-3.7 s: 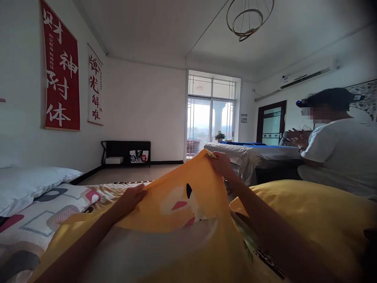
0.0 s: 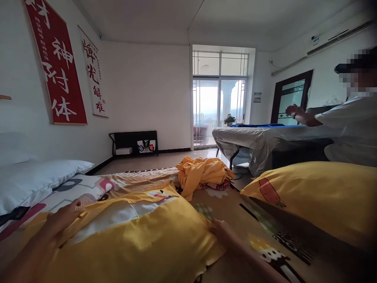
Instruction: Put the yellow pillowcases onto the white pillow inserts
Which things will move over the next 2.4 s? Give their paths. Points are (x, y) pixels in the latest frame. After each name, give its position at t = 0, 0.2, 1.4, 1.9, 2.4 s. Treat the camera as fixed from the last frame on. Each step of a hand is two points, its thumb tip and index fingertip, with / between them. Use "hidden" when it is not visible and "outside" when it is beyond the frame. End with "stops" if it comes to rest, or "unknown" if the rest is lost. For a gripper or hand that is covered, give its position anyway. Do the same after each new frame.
yellow pillowcase: (135, 240) (134, 236) (130, 253) (130, 258) (110, 229)
white pillow insert: (121, 215) (124, 211) (128, 238) (128, 238) (155, 282)
right hand: (214, 229)/(212, 227) (209, 223)/(201, 211) (160, 234)/(157, 224) (173, 249)/(178, 239) outside

